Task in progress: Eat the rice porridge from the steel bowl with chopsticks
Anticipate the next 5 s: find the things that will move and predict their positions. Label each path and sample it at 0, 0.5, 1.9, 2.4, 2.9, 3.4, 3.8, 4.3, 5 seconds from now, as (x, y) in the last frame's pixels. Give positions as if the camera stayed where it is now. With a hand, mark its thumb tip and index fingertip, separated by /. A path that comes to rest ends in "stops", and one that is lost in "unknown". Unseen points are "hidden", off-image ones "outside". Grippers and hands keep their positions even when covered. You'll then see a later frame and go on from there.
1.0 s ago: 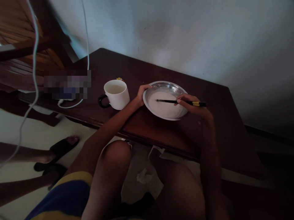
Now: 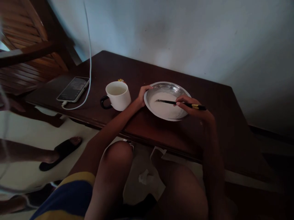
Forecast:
black chopsticks with gold bands: (182, 104) (183, 105) (188, 106) (186, 107) (189, 105) (189, 106) (199, 107) (189, 105) (202, 102)
right hand: (177, 104)/(177, 105) (178, 104)/(178, 106) (183, 103)/(183, 106) (182, 105)/(181, 107) (183, 103)/(184, 106) (182, 104)/(182, 107) (189, 103)/(189, 108) (183, 103)/(183, 106) (193, 97)/(194, 103)

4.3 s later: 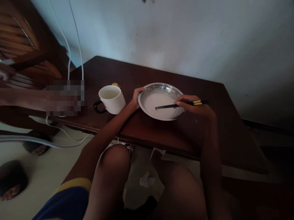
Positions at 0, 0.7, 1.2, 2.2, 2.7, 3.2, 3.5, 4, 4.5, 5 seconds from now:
black chopsticks with gold bands: (182, 105) (194, 101) (193, 102) (186, 107) (179, 105) (178, 102) (185, 107) (181, 107) (181, 106) (183, 107)
right hand: (176, 103)/(177, 106) (185, 97)/(187, 102) (184, 99)/(185, 104) (179, 105)/(179, 107) (175, 104)/(175, 106) (176, 101)/(175, 103) (178, 105)/(179, 108) stops

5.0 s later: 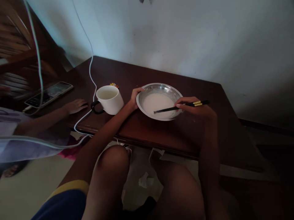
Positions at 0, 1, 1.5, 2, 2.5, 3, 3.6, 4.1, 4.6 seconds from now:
black chopsticks with gold bands: (181, 107) (182, 106) (185, 102) (180, 99) (182, 98) (183, 101) (185, 102) (184, 103) (177, 102)
left hand: (145, 90)/(148, 90) (145, 90)/(149, 89) (144, 89)/(146, 89) (144, 89)/(143, 89) (144, 88)/(143, 88) (144, 90)/(145, 90) (142, 90)/(144, 91) (142, 90)/(144, 90) (143, 82)/(150, 81)
right hand: (175, 106)/(175, 109) (177, 103)/(177, 107) (180, 98)/(179, 102) (180, 95)/(181, 99) (182, 96)/(182, 99) (183, 99)/(183, 100) (184, 98)/(185, 101) (183, 98)/(183, 102) (176, 99)/(176, 101)

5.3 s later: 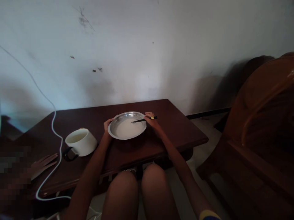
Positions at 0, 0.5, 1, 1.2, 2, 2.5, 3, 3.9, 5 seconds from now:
black chopsticks with gold bands: (144, 120) (144, 120) (146, 118) (149, 120) (153, 118) (153, 119) (153, 117) (149, 119) (149, 119)
steel bowl of porridge: (128, 126) (127, 126) (132, 125) (133, 125) (136, 125) stops
right hand: (143, 118)/(143, 120) (143, 117)/(144, 119) (146, 113)/(147, 118) (150, 110)/(150, 117) (153, 109)/(152, 115) (154, 109)/(152, 115) (153, 110)/(153, 115) (150, 111)/(152, 118) (149, 112)/(151, 117)

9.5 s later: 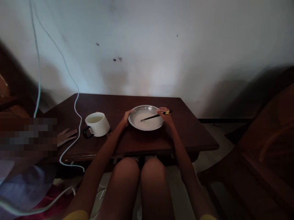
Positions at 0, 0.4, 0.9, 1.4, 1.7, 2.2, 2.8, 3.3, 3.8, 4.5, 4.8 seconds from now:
black chopsticks with gold bands: (157, 116) (157, 117) (156, 117) (158, 115) (161, 117) (158, 117) (163, 113) (163, 114) (164, 115) (160, 115) (158, 118)
right hand: (157, 110)/(160, 113) (159, 109)/(160, 113) (158, 109)/(159, 113) (159, 109)/(160, 113) (162, 109)/(162, 114) (159, 110)/(161, 115) (162, 108)/(162, 113) (163, 108)/(162, 113) (163, 108)/(162, 113) (159, 111)/(161, 115) (157, 113)/(159, 116)

